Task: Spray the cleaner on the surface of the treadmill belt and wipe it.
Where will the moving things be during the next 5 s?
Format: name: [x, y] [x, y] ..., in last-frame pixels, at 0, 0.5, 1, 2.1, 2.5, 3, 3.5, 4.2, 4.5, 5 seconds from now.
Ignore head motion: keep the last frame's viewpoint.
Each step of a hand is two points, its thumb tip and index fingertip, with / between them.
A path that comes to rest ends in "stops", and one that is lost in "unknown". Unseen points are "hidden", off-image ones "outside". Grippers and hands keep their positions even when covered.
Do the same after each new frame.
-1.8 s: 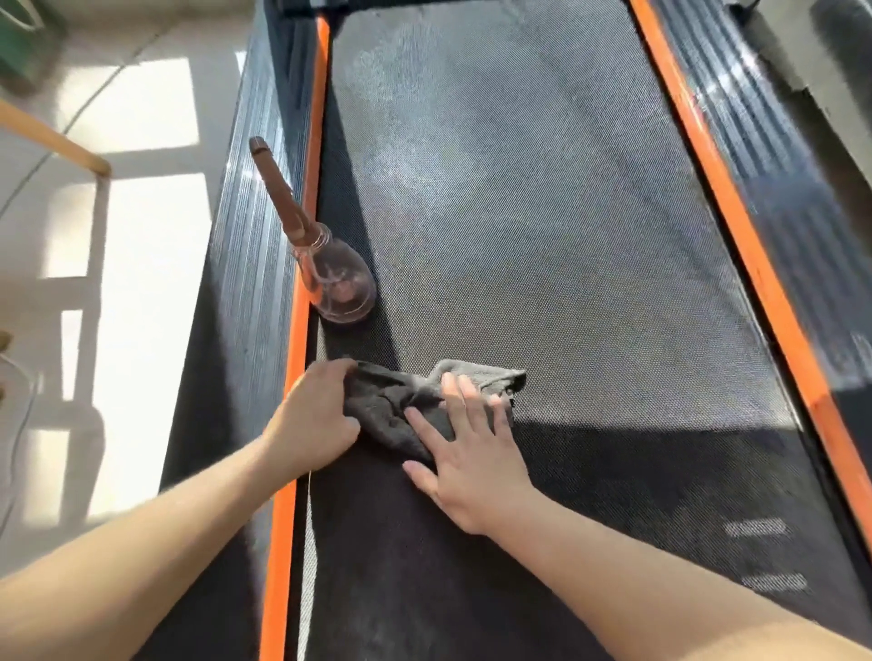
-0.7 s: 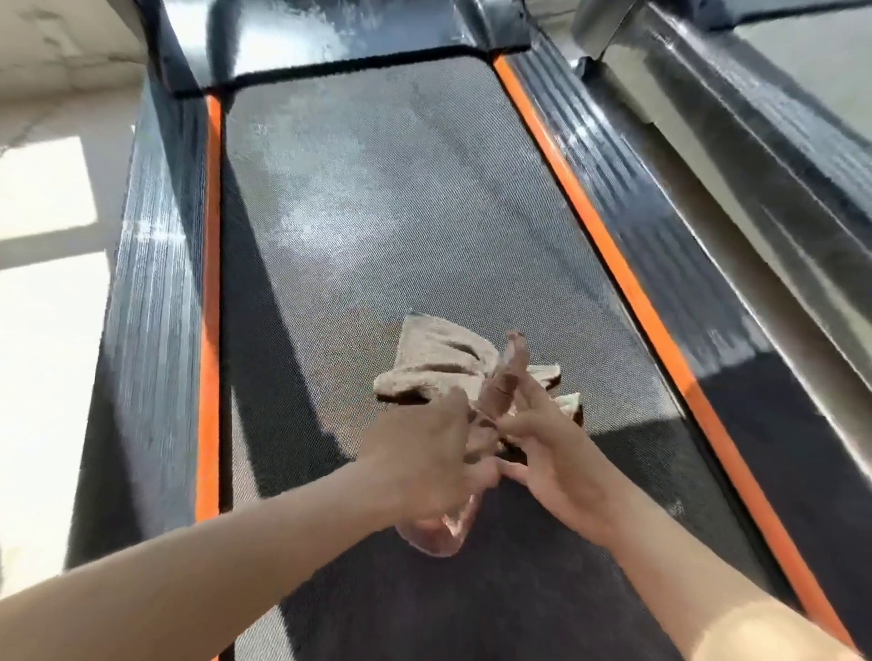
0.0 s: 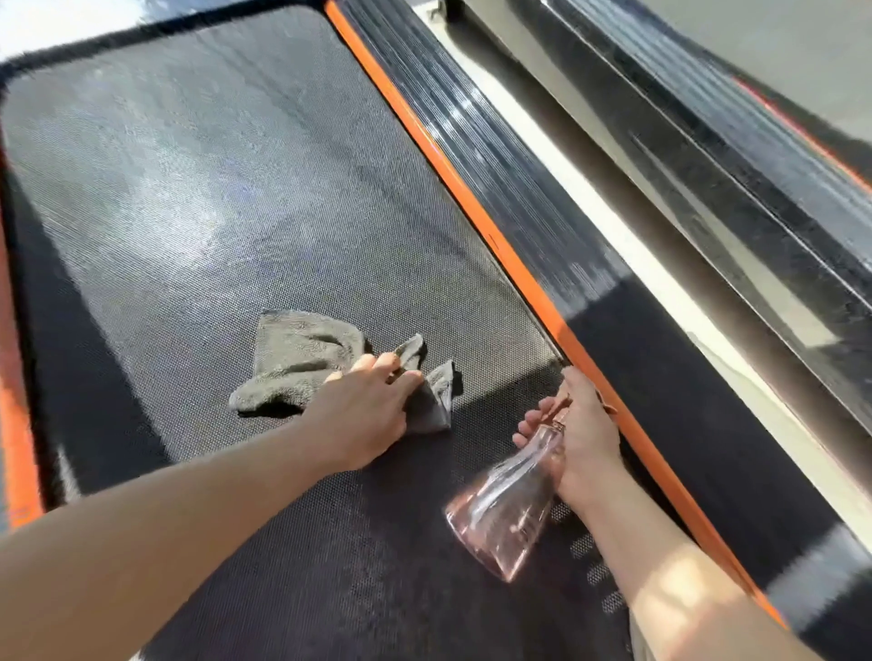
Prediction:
pink spray bottle: [518, 491] [534, 495] [554, 490] [529, 529] [550, 472] [648, 406] [707, 376] [632, 354] [638, 360] [642, 335]
gray cleaning cloth: [334, 368] [339, 380] [334, 406] [254, 441] [332, 433] [499, 429] [579, 364] [471, 388] [429, 342] [505, 376]
left hand: [405, 403]/[420, 367] [403, 405]/[416, 380] [382, 417]/[390, 394] [277, 452]/[282, 439] [353, 437]/[371, 421] [515, 465]/[517, 435] [572, 379]/[564, 368] [486, 382]/[435, 380] [448, 320]/[403, 312] [542, 386]/[505, 348]
right hand: [559, 363]/[537, 399] [556, 352]/[522, 396] [465, 343]/[472, 376] [422, 417]/[446, 422] [419, 385]/[455, 419] [516, 326]/[547, 349] [574, 285]/[600, 308] [551, 289]/[573, 325] [557, 290]/[554, 332] [584, 255]/[572, 307]

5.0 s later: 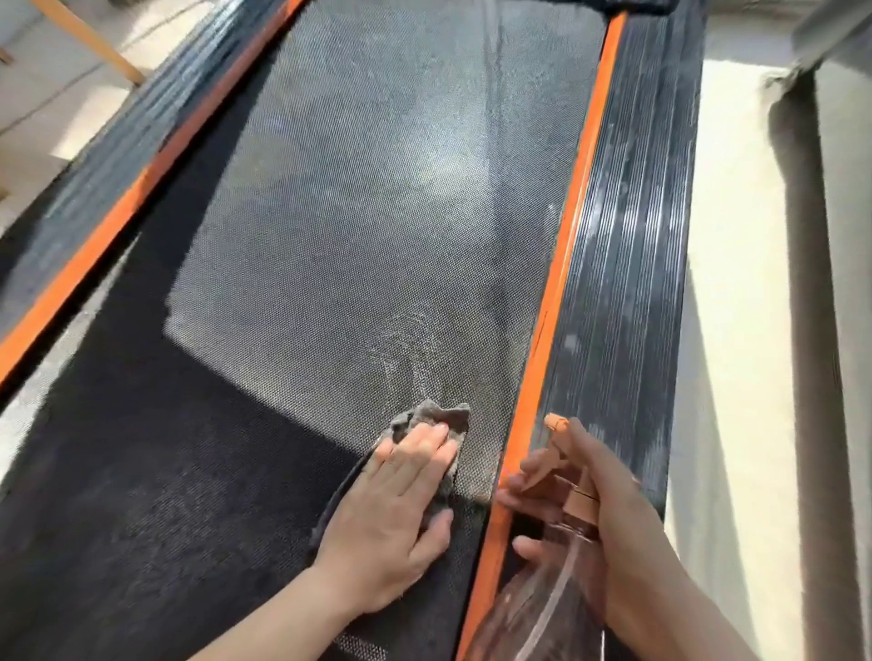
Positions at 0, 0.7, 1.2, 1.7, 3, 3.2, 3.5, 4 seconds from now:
pink spray bottle: [549, 579] outside outside outside outside outside outside outside
gray cleaning cloth: [402, 463] [557, 425] [571, 618] [608, 440] [430, 581] [350, 512] [333, 482] [277, 585]
left hand: [448, 510]/[455, 441] [568, 352]/[596, 361] outside/[596, 614] [623, 478]/[634, 412] [394, 590]/[429, 527] [328, 522]/[338, 462] [352, 559]/[354, 477] [256, 556]/[266, 521]
right hand: [562, 428]/[515, 467] [650, 496]/[611, 546] [756, 542]/[662, 579] [765, 535]/[683, 570] [510, 575]/[474, 627] [470, 578]/[448, 630] [449, 581]/[438, 652] [356, 613]/[368, 571]

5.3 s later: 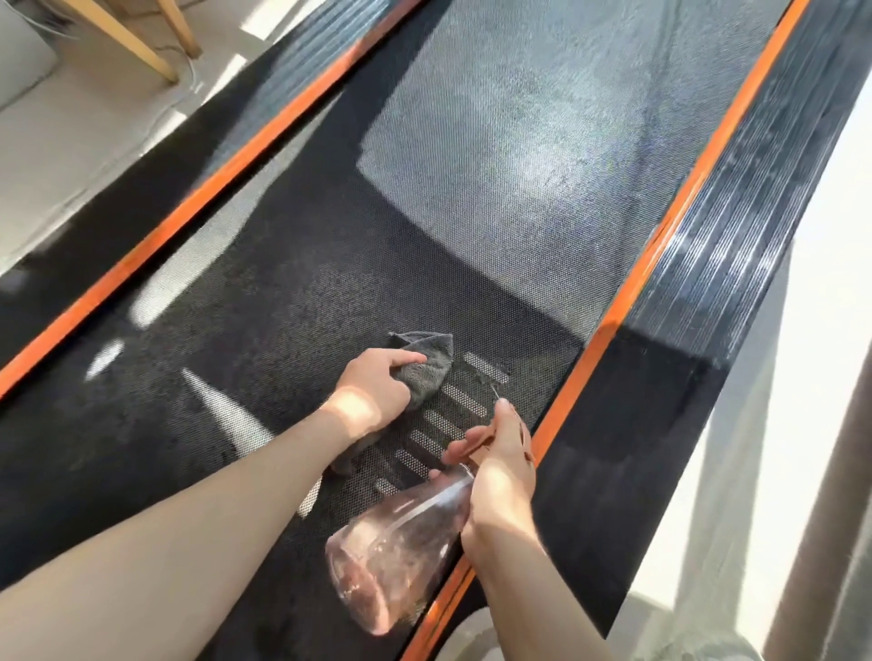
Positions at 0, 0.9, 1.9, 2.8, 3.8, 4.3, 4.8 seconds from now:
pink spray bottle: [411, 529] [409, 448] hidden [375, 388] stops
gray cleaning cloth: [409, 382] [413, 283] [702, 315] [697, 294] [636, 362] [723, 268] [636, 310]
left hand: [386, 386]/[427, 355] [405, 274]/[427, 243] [666, 306]/[675, 308] [694, 305]/[675, 248] [629, 352]/[621, 334] [656, 290]/[669, 273] [578, 374]/[583, 355]
right hand: [493, 400]/[464, 423] [420, 351]/[449, 336] [648, 354]/[678, 290] [718, 316]/[757, 306] [651, 361]/[681, 308] [775, 315]/[762, 292] [585, 346]/[602, 303]

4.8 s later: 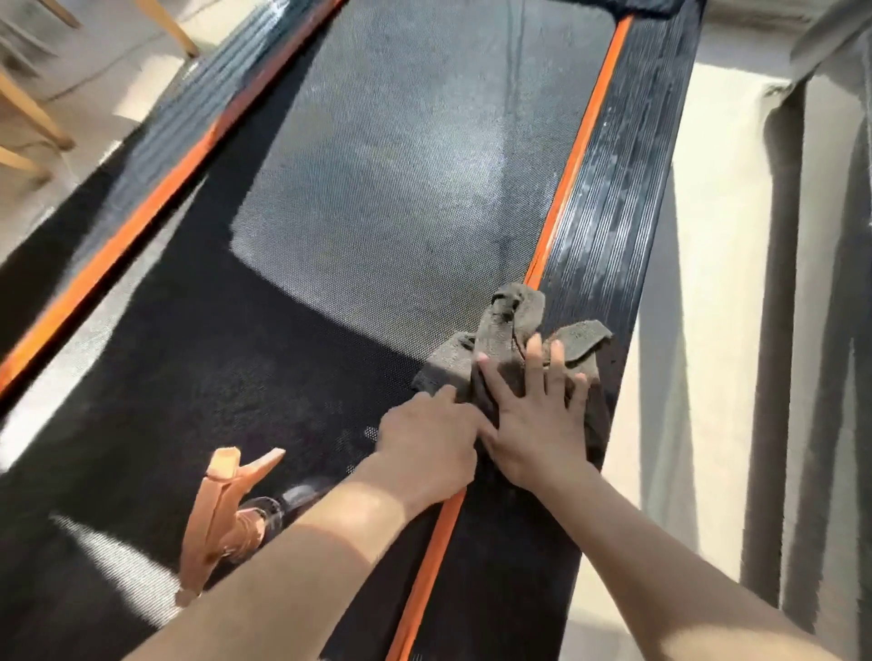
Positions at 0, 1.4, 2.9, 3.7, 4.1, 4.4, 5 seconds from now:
pink spray bottle: [245, 525] [230, 346] [251, 359] stops
gray cleaning cloth: [511, 354] [468, 364] [553, 361] [645, 182] [624, 245] [571, 327] [488, 399]
left hand: [464, 435]/[470, 410] [264, 368]/[249, 344] [521, 363]/[523, 352] [642, 182]/[650, 149] [614, 256]/[626, 215] [568, 345]/[565, 318] [454, 377]/[449, 379]
right hand: [470, 400]/[484, 349] [474, 364]/[466, 327] [598, 369]/[602, 320] [649, 180]/[639, 191] [625, 252]/[662, 242] [579, 339]/[595, 316] [447, 448]/[460, 399]

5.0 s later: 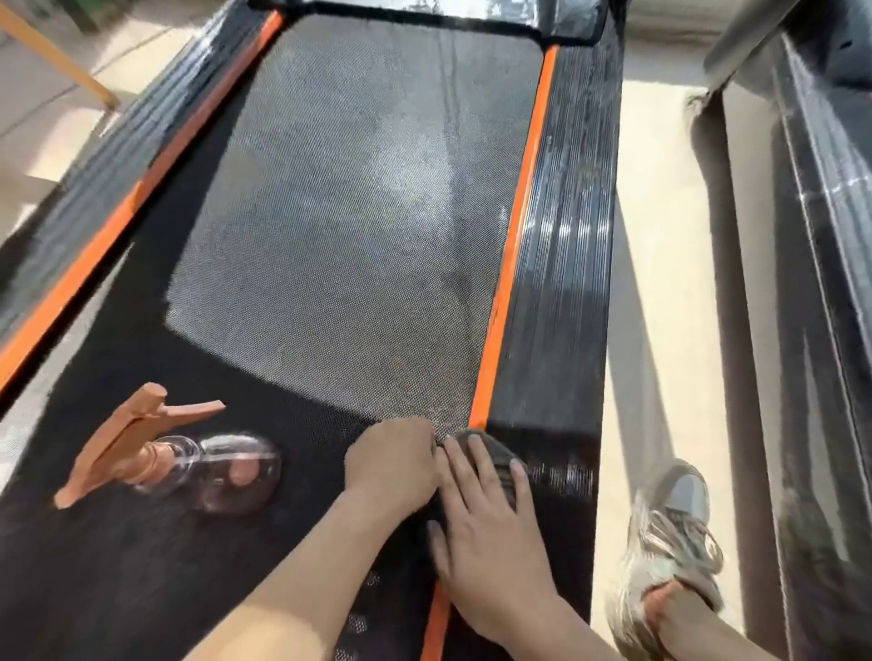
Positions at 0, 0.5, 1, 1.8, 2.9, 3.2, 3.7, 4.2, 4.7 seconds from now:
gray cleaning cloth: [470, 461] [432, 292] [392, 374] [376, 493] [356, 622] outside [366, 627] outside outside
left hand: [431, 442]/[426, 443] [366, 296]/[389, 282] [419, 402]/[419, 357] [367, 541]/[388, 471] outside/[347, 611] outside outside/[359, 643] outside outside
right hand: [432, 528]/[440, 464] [462, 315]/[462, 296] [418, 394]/[431, 346] [404, 524]/[412, 446] outside/[360, 601] outside [403, 633]/[386, 559] outside outside

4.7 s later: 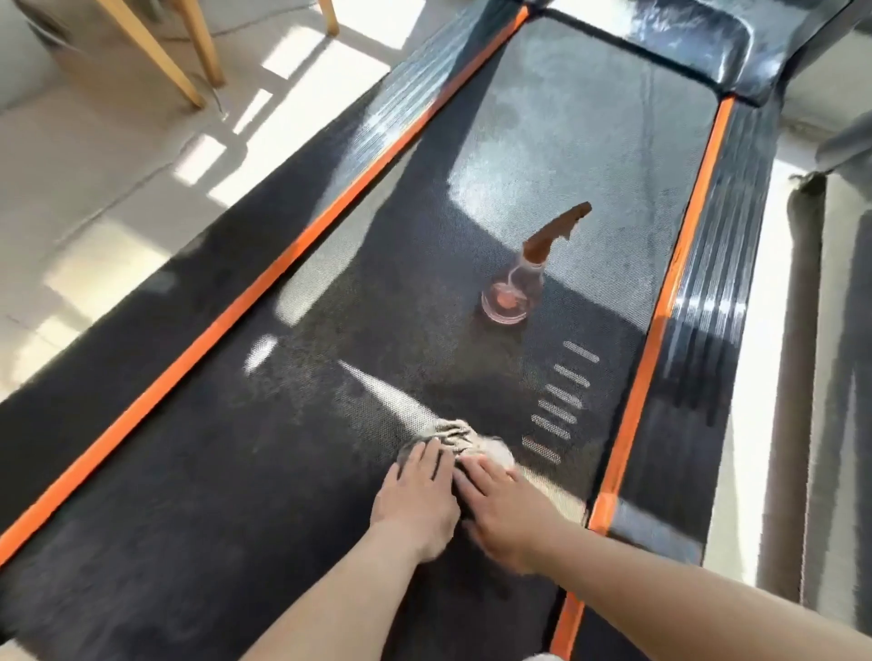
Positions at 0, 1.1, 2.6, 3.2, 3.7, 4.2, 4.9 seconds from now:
pink spray bottle: [519, 279] [516, 280] [542, 535] [553, 562] [605, 573] [633, 582] outside
gray cleaning cloth: [456, 450] [484, 392] [472, 461] [524, 438] [564, 446] [577, 457] [624, 486]
left hand: [448, 489]/[445, 439] [473, 416]/[470, 365] [472, 439]/[490, 443] [523, 411]/[540, 400] [565, 423]/[580, 414] [584, 434]/[585, 421] [631, 479]/[656, 473]
right hand: [465, 520]/[456, 467] [494, 251]/[550, 216] [591, 446]/[592, 439] [602, 454]/[579, 449] [663, 478]/[640, 494] [700, 498]/[673, 518] [729, 513]/[701, 555]

